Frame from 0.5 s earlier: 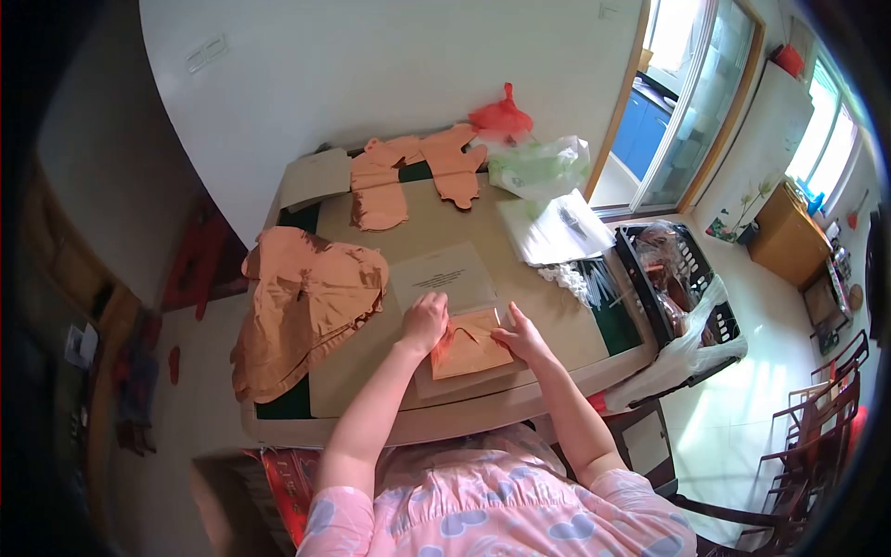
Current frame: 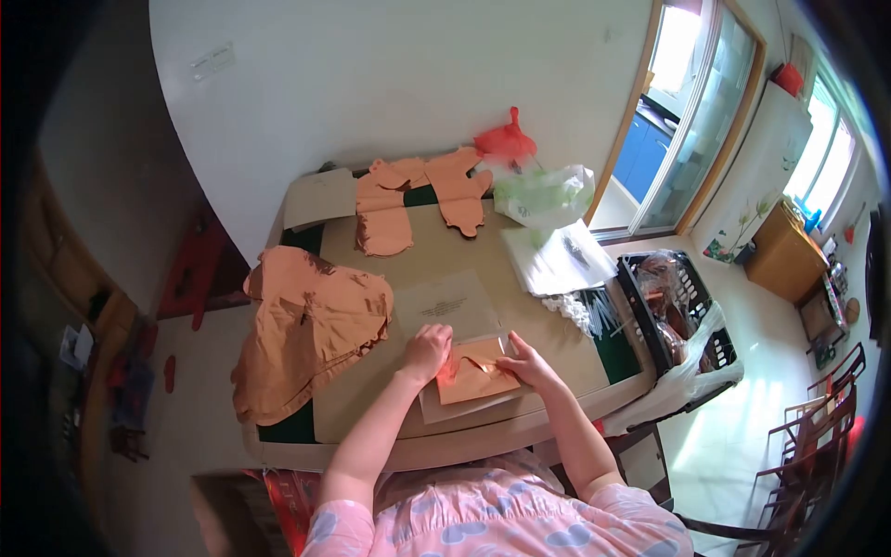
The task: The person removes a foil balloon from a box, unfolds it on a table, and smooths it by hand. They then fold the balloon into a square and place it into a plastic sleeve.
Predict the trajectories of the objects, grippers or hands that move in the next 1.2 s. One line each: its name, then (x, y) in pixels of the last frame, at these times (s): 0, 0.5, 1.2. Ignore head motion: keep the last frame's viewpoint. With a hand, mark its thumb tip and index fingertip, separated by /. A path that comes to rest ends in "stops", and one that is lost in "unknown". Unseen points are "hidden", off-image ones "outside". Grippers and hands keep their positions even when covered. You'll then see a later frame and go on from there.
folded rose-gold foil balloon: (476, 372) (476, 365) (462, 350)
left hand: (448, 339)/(446, 338) (454, 349)/(453, 346) (419, 329)/(420, 326)
right hand: (496, 359)/(512, 329) (494, 353)/(513, 318) (488, 380)/(470, 361)

